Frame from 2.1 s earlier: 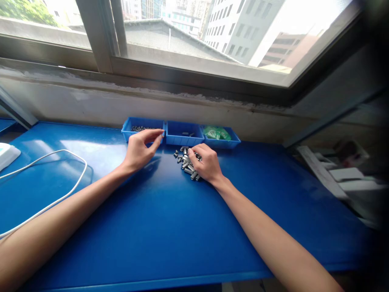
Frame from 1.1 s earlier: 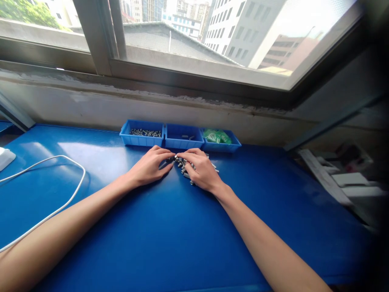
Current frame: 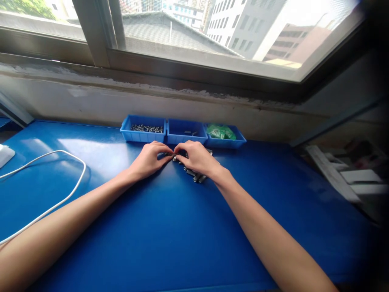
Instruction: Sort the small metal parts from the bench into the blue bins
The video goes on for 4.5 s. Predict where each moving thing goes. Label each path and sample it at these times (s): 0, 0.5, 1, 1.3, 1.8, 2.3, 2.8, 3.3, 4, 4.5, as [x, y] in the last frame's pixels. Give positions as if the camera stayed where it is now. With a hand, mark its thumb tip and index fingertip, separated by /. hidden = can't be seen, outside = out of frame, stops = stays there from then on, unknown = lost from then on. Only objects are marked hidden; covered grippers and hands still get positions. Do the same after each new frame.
silver metal cylinder: [175, 156] [178, 147] [188, 133] hidden hidden hidden hidden hidden hidden hidden
small dark screw: hidden hidden hidden [172, 157] [168, 145] hidden hidden hidden hidden hidden
left hand: [173, 157]/[174, 155] [175, 158]/[177, 151] [174, 161]/[181, 158] [173, 155]/[177, 152] [172, 148]/[172, 142] [158, 131]/[158, 120] [171, 160]/[175, 159] [169, 157]/[174, 156] [171, 156]/[171, 156] [160, 129]/[158, 121]
right hand: [177, 156]/[174, 154] [181, 147]/[181, 146] [193, 141]/[189, 139] [190, 147]/[185, 146] [191, 147]/[185, 147] [189, 150]/[184, 150] stops

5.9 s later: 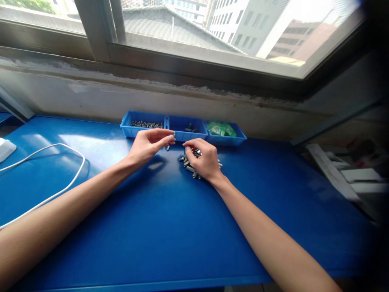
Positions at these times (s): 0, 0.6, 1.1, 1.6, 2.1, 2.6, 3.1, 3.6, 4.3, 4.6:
small dark screw: hidden hidden hidden hidden hidden hidden [178, 157] [173, 143] hidden hidden
left hand: [176, 137]/[174, 133] [173, 157]/[176, 154] [175, 147]/[175, 144] [176, 150]/[174, 144] [162, 129]/[160, 117] [181, 166]/[194, 161] [178, 160]/[183, 158] [176, 146]/[174, 142] [171, 146]/[176, 144] [172, 156]/[178, 155]

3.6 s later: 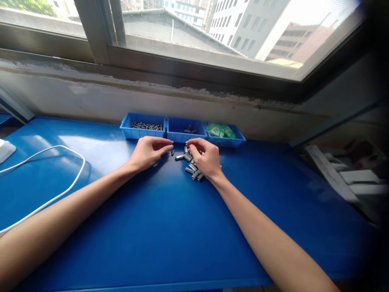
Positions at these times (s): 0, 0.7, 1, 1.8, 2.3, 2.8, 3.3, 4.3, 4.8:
pile of silver metal cylinders: [193, 165] [193, 165] [193, 165] [193, 165] [193, 165] [193, 165] [202, 163] [183, 159] [181, 159]
silver metal cylinder: hidden hidden hidden hidden hidden hidden hidden [163, 158] [154, 162]
left hand: [175, 148]/[174, 143] [170, 148]/[175, 146] [172, 157]/[177, 156] [169, 148]/[172, 147] [162, 137]/[166, 133] [185, 162]/[192, 152] [208, 188]/[200, 148] [179, 173]/[176, 147] [158, 164]/[169, 156]
right hand: [190, 144]/[186, 144] [190, 145]/[185, 145] [190, 145]/[185, 145] [190, 145]/[185, 146] [190, 145]/[186, 146] [221, 129]/[212, 133] [203, 152]/[210, 146] [201, 149]/[197, 146] [200, 149]/[204, 150]

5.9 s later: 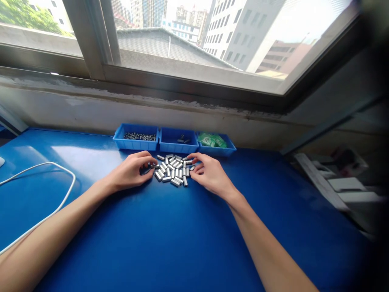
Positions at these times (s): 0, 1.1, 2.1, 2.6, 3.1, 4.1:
silver metal cylinder: [152, 165] [168, 160] hidden hidden hidden hidden
silver metal cylinder: [192, 169] [174, 163] hidden hidden hidden hidden
silver metal cylinder: [160, 157] hidden [162, 153] [167, 156] [168, 155] hidden
silver metal cylinder: hidden hidden [188, 156] [176, 166] [177, 165] hidden
left hand: [154, 170]/[160, 166] [169, 163]/[167, 157] [162, 153]/[161, 149] [164, 158]/[162, 153] [167, 161]/[165, 155] [160, 162]/[160, 149]
right hand: [194, 172]/[187, 159] [174, 163]/[173, 159] [191, 157]/[189, 153] [174, 164]/[170, 155] [176, 159]/[172, 153] [187, 159]/[183, 154]

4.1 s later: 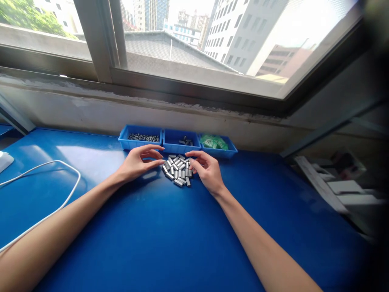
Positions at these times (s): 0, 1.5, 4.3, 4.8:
left hand: [165, 163]/[164, 150] [162, 166]/[165, 163] [162, 177]/[162, 169] [165, 171]/[163, 171]
right hand: [190, 160]/[187, 156] [197, 151]/[196, 143] unknown

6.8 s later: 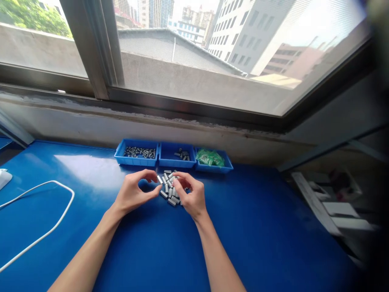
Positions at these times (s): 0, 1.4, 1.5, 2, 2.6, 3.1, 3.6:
silver metal cylinder: hidden [163, 195] [164, 195] [161, 181] [164, 183] [169, 184] [179, 160]
left hand: [159, 186]/[158, 179] [165, 196]/[163, 194] [164, 196]/[163, 195] [162, 183]/[161, 184] [163, 184]/[163, 182] [167, 188]/[167, 185] [161, 179]/[163, 176]
right hand: [175, 180]/[173, 176] [194, 169]/[191, 166] [195, 169]/[193, 166] [186, 176]/[184, 172] [178, 182]/[174, 176] [171, 183]/[168, 180] [183, 162]/[182, 160]

